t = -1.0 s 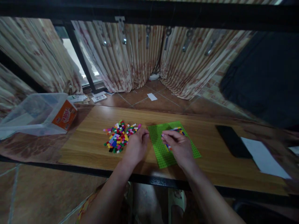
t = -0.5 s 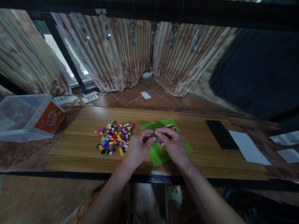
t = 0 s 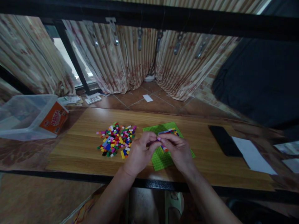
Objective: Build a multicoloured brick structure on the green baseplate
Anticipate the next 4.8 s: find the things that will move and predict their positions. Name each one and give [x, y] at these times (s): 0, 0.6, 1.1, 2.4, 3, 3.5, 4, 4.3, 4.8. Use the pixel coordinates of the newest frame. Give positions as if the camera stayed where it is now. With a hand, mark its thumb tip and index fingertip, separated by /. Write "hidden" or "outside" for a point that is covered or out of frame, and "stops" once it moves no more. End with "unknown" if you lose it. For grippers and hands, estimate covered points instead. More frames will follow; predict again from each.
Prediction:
small pink brick: [159, 139] [160, 140] [159, 141] [169, 138] hidden hidden hidden hidden hidden
left hand: [160, 144]/[157, 140] [160, 144]/[159, 142] [160, 145]/[158, 142] [168, 151]/[169, 141] [170, 152]/[170, 137] [171, 152]/[170, 136] [171, 153]/[170, 137] stops
right hand: [161, 139]/[159, 137] [161, 141]/[159, 139] [160, 142]/[159, 139] [172, 136]/[169, 136] [173, 136]/[170, 137] [175, 134]/[173, 133] [171, 133]/[173, 130] [171, 133]/[172, 130] [176, 128]/[172, 132]

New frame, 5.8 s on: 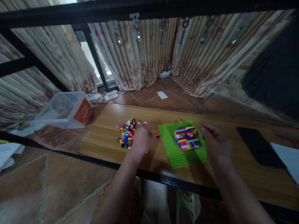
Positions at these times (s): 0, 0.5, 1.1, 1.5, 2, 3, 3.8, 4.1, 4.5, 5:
left hand: [150, 133]/[154, 129] [133, 129]/[137, 127] [126, 129]/[130, 128] [128, 130]/[131, 131] [132, 136]/[136, 138] [130, 140]/[136, 139] [142, 135]/[143, 135] [142, 136]/[144, 136] [142, 134]/[144, 137] [142, 137]/[144, 138]
right hand: [202, 127]/[202, 126] [156, 145]/[151, 144] [148, 146]/[145, 144] [146, 140]/[146, 138] [146, 139]/[145, 140] [149, 139]/[147, 140] [155, 134]/[151, 134] [155, 136]/[153, 134] [156, 136]/[154, 134] [155, 134]/[156, 132]

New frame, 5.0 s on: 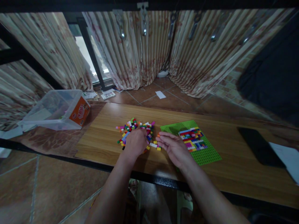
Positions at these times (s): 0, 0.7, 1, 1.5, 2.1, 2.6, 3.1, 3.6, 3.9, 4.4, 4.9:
small orange brick: [158, 135] [162, 132] [163, 133] [163, 134] [163, 132] [167, 134] [169, 132] [173, 131] [174, 130] [175, 130] hidden
small green brick: hidden hidden hidden hidden hidden [166, 131] [168, 130] [172, 128] [172, 128] [174, 128] [177, 128]
left hand: [144, 138]/[147, 140] [148, 135]/[148, 139] [145, 138]/[149, 138] [148, 137]/[150, 140] [166, 136]/[166, 136] [171, 136]/[169, 136] [168, 129]/[167, 129] [174, 130]/[171, 129] [175, 129]/[170, 129] [177, 130]/[172, 129] [179, 130]/[176, 130]
right hand: [160, 136]/[160, 134] [163, 133]/[164, 131] [164, 134]/[167, 131] [165, 135]/[166, 132] [164, 135]/[163, 133] [169, 135]/[168, 131] [171, 134]/[170, 131] [175, 132]/[176, 130] [175, 132]/[177, 129] [175, 132]/[177, 129] [178, 132]/[178, 129]

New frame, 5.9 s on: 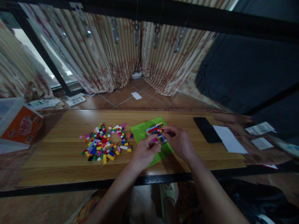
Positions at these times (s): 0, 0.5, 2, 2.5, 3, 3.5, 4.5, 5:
left hand: [161, 146]/[163, 137] [163, 147]/[165, 134] [165, 147]/[164, 133] [165, 147]/[163, 133] [160, 147]/[163, 140] [169, 151]/[167, 142] [171, 155]/[159, 135] [171, 156]/[157, 135]
right hand: [165, 133]/[161, 130] [160, 131]/[159, 130] [167, 124]/[162, 129] [162, 125]/[157, 124] [160, 142]/[159, 128] [161, 139]/[157, 129] [172, 127]/[162, 121] [170, 129]/[164, 121]

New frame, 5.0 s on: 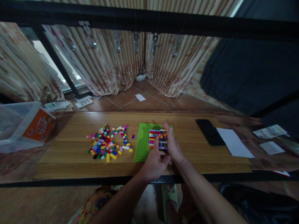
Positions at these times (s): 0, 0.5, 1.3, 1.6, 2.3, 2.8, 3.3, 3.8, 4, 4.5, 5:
small dark purple brick: [133, 137] [133, 137] [133, 137] [134, 134] [155, 133] [156, 134] [157, 135] [155, 136] hidden hidden hidden
left hand: [170, 157]/[157, 136] [159, 152]/[161, 139] [131, 139]/[133, 137] [134, 136]/[135, 137] [155, 135]/[157, 133] [156, 137]/[158, 134] [155, 137]/[158, 134] [155, 136]/[158, 136] [154, 137]/[157, 137] [143, 135]/[147, 134] [122, 143]/[124, 145]
right hand: [170, 131]/[164, 123] [173, 129]/[168, 121] [173, 123]/[172, 124] [176, 123]/[174, 124] [171, 126]/[170, 127] [169, 127]/[167, 128] [162, 129]/[164, 126] [157, 130]/[159, 127] [157, 131]/[160, 126] [160, 130]/[161, 127] [166, 126]/[166, 125]

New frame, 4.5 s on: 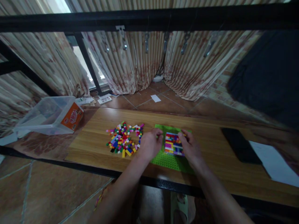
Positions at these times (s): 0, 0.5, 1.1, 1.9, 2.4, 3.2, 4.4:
left hand: [161, 136]/[164, 135] [138, 140]/[140, 143] [140, 139]/[141, 139] [137, 143]/[145, 144] [138, 140]/[141, 141] [172, 141]/[174, 138] [171, 140]/[174, 132]
right hand: [180, 133]/[180, 131] [186, 130]/[186, 128] [183, 132]/[182, 130] [183, 133]/[181, 131] [183, 132]/[181, 131] [183, 132]/[180, 132] [176, 136]/[178, 130]

